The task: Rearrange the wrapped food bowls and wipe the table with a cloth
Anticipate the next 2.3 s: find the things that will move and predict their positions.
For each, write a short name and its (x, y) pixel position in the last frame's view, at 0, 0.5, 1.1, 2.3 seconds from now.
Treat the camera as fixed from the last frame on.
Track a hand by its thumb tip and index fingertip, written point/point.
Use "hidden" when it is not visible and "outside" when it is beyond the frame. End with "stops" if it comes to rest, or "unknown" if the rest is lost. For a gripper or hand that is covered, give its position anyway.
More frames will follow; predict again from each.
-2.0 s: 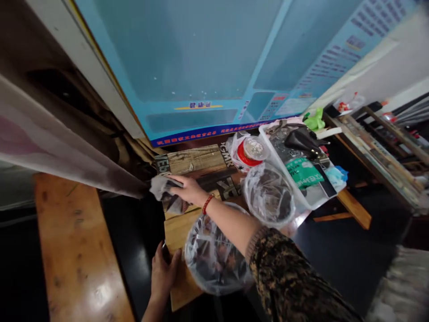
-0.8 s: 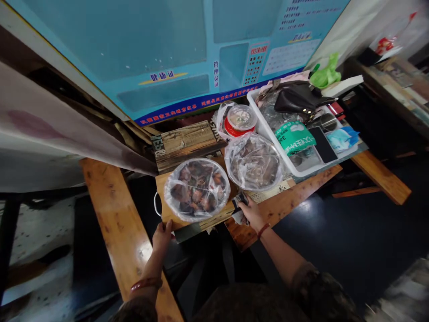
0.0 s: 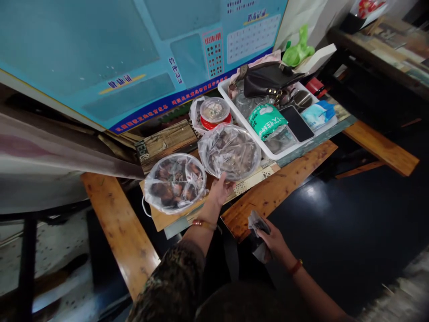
grey cloth: (259, 234) (280, 218) (278, 214) (270, 213)
metal bowl of pale brown food: (229, 152) (238, 171) (245, 173) (238, 175)
clear plastic bowl cover: (229, 151) (237, 170) (244, 173) (241, 172)
left hand: (228, 173)/(226, 176) (233, 194)/(229, 191) (241, 197)/(236, 195) (236, 186)/(240, 181)
right hand: (257, 230)/(256, 218) (281, 211)/(281, 201) (274, 198)/(270, 194) (265, 196)/(267, 192)

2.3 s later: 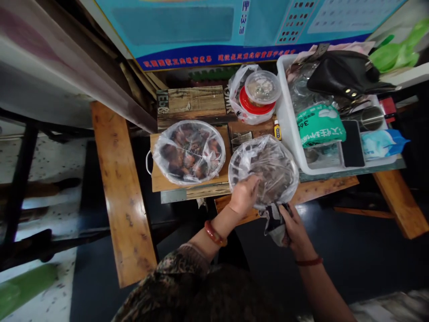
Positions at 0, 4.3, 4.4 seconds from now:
grey cloth: (276, 223) (326, 159) (326, 159)
clear plastic bowl cover: (263, 170) (267, 161) (267, 162)
left hand: (256, 184)/(263, 181) (266, 186)/(264, 184) (266, 186)/(264, 184)
right hand: (278, 205)/(279, 200) (281, 194)/(277, 187) (286, 199)/(283, 192)

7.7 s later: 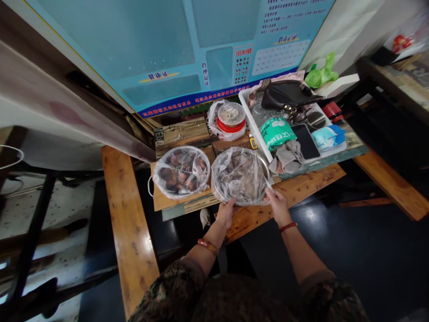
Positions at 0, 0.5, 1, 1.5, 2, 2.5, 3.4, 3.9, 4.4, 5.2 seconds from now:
grey cloth: (287, 157) (287, 157) (287, 157) (287, 157) (287, 157) (287, 157) (287, 157) (287, 157) (287, 157) (295, 165)
wrapped metal bowl of dark reddish meat: (182, 172) (182, 172) (182, 172) (184, 175) (171, 181) (164, 184) (158, 189) (155, 186) (157, 184) (161, 181)
metal bowl of pale brown food: (241, 176) (246, 178) (250, 179) (254, 180) (250, 181) (225, 168) (187, 138) (183, 135) stops
clear plastic bowl cover: (241, 175) (244, 177) (246, 179) (248, 179) (245, 180) (220, 166) (185, 137) (182, 134) stops
left hand: (237, 196)/(236, 199) (234, 195)/(234, 200) (202, 197)/(204, 201) (185, 196)/(183, 195) (170, 203)/(169, 201) (165, 205)/(164, 202) (158, 209)/(157, 205) (159, 206)/(157, 201) unknown
right hand: (269, 189)/(269, 197) (264, 190)/(265, 194) (264, 192)/(263, 190) (257, 200)/(257, 193) (252, 202)/(254, 197) (231, 186)/(234, 183) (191, 147)/(193, 146) (189, 147)/(193, 145) (253, 154)/(258, 144) (293, 170)/(297, 155)

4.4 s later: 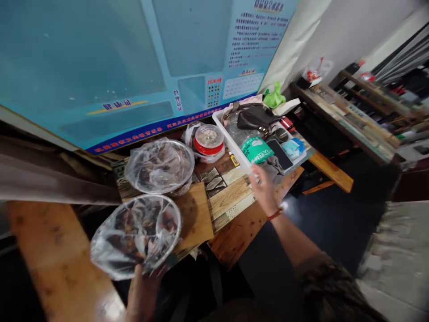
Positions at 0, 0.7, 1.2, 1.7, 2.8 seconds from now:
grey cloth: (271, 168) (295, 188) (237, 189) (229, 196) (239, 191)
right hand: (248, 179)/(250, 168) (299, 196)/(299, 182) (255, 195)/(251, 192) (230, 200)/(226, 188) (222, 218)/(222, 219)

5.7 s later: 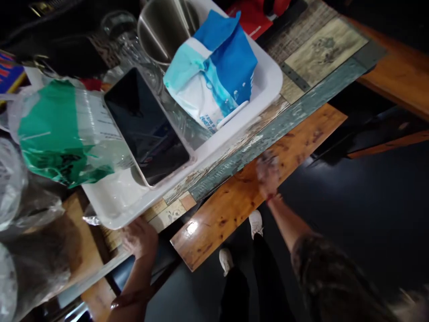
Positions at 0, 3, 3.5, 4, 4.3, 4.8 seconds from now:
grey cloth: hidden (177, 220) (417, 4) (306, 74) (329, 46) (330, 34)
thin bamboo skewer: hidden hidden (240, 209) (255, 203) (248, 189) (298, 135)

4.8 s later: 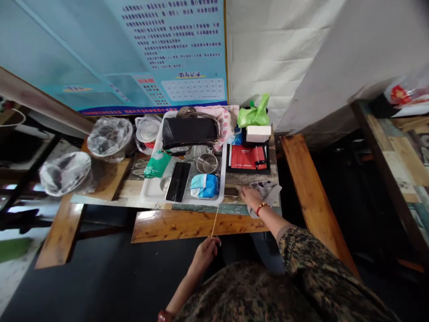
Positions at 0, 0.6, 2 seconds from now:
thin bamboo skewer: (215, 221) (225, 218) (247, 177)
left hand: (218, 239)/(220, 243) (228, 236)/(229, 242) (254, 185)/(255, 184)
right hand: (241, 191)/(238, 187) (254, 198)/(258, 183) (276, 198)/(278, 189)

